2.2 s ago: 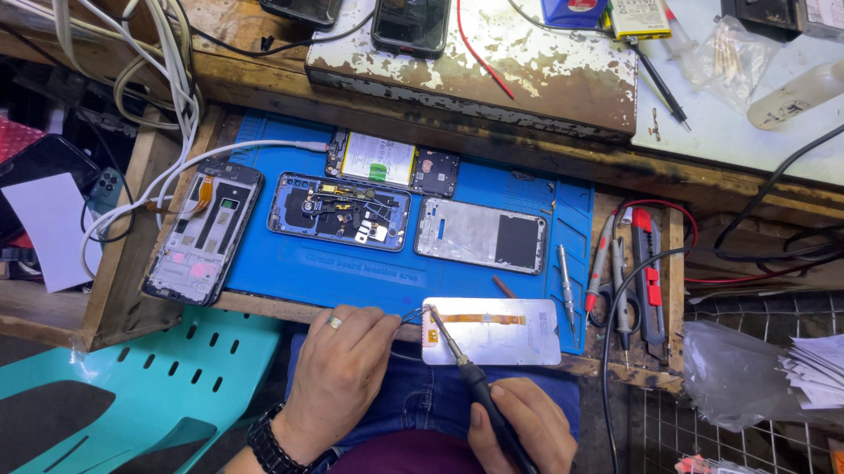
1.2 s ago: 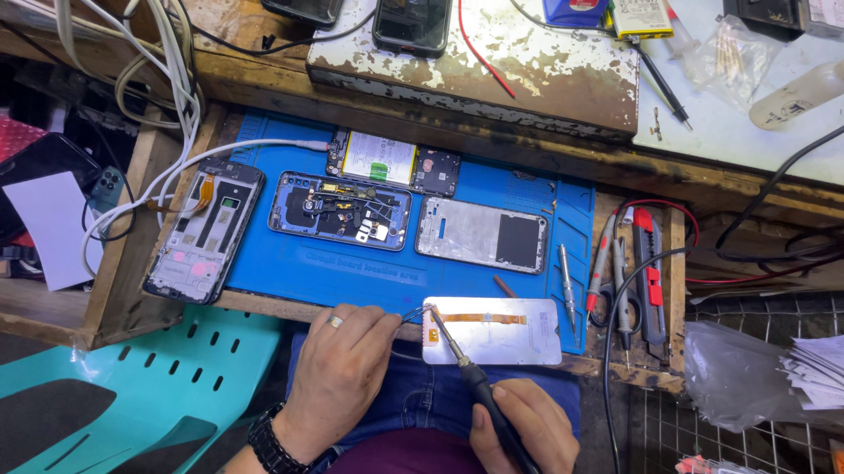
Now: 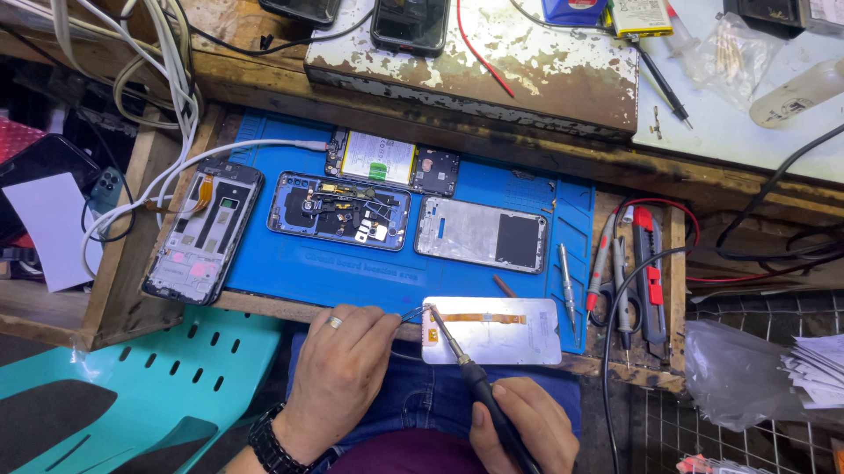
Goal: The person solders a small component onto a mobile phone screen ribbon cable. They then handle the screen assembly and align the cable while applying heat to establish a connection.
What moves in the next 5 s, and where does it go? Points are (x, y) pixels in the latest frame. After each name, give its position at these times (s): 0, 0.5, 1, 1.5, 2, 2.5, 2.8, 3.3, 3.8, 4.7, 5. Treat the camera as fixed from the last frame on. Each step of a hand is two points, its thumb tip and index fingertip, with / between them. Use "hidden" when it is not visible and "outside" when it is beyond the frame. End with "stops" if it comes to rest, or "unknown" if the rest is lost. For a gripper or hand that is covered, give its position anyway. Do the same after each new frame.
right hand: (475, 403)/(498, 388) (488, 404)/(512, 389) (495, 404)/(518, 386) (490, 399)/(514, 383) (487, 402)/(511, 384) (491, 404)/(514, 386) (489, 404)/(512, 386) (487, 403)/(510, 387) (482, 400)/(504, 385) stops

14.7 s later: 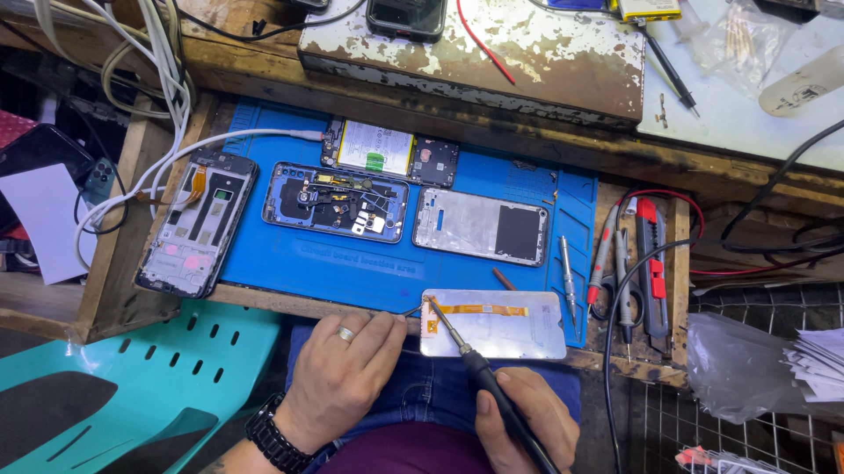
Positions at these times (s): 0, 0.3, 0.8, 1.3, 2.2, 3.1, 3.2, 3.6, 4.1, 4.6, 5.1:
black-handled soldering iron: (489, 383) (489, 384) (491, 383) (492, 384) (494, 384) (490, 384) (490, 384) (490, 384) (491, 385) (525, 383) (521, 383)
left hand: (391, 348)/(399, 316) (393, 346)/(400, 316) (393, 348)/(401, 316) (394, 346)/(401, 317) (395, 345)/(401, 317) (394, 347)/(401, 317) (394, 347)/(401, 317) (392, 347)/(399, 315) (384, 347)/(392, 314) (385, 330)/(388, 310) (387, 330)/(392, 311)

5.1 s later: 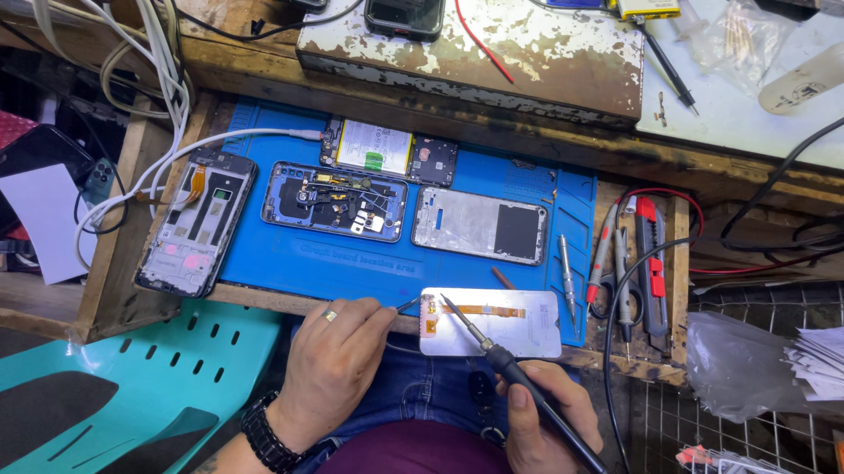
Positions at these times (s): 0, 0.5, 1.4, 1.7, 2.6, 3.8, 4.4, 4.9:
right hand: (516, 387)/(533, 369) (509, 386)/(527, 368) (505, 384)/(519, 365) (507, 384)/(521, 366) (502, 384)/(517, 365) stops

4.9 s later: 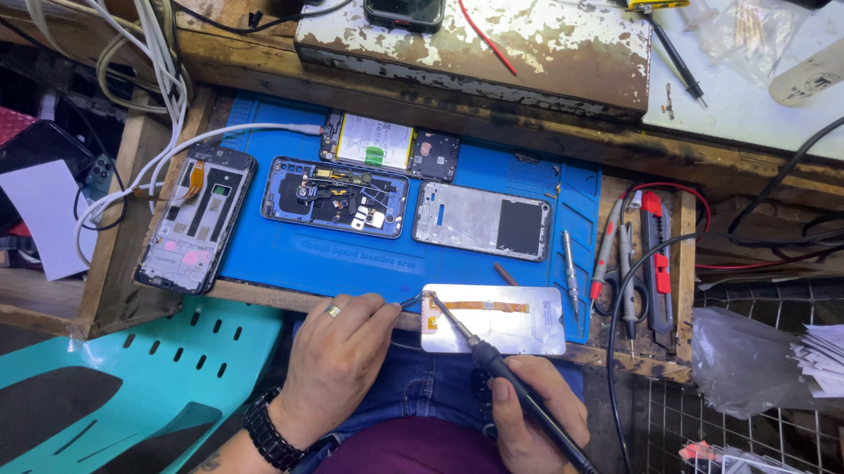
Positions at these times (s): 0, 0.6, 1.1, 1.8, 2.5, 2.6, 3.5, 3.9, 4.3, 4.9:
black-handled soldering iron: (506, 378) (514, 377) (510, 378) (552, 374) (665, 356) (666, 351) (642, 353) (672, 344) (660, 298) (605, 242)
metal tweezers: (405, 304) (405, 304) (404, 305) (374, 278) (375, 272) stops
left hand: (388, 326)/(395, 304) (389, 326)/(395, 304) (389, 326)/(395, 305) (365, 301)/(364, 278) (357, 292)/(363, 268) (359, 289)/(362, 266) (360, 283)/(360, 264) stops
right hand: (499, 380)/(514, 361) (504, 379)/(521, 361) (502, 381)/(518, 362) (547, 383)/(568, 366) (653, 349)/(672, 343) (653, 343)/(676, 336) (616, 340)/(646, 327) (645, 324)/(670, 313) (625, 266)/(644, 253) (564, 209)/(580, 194)

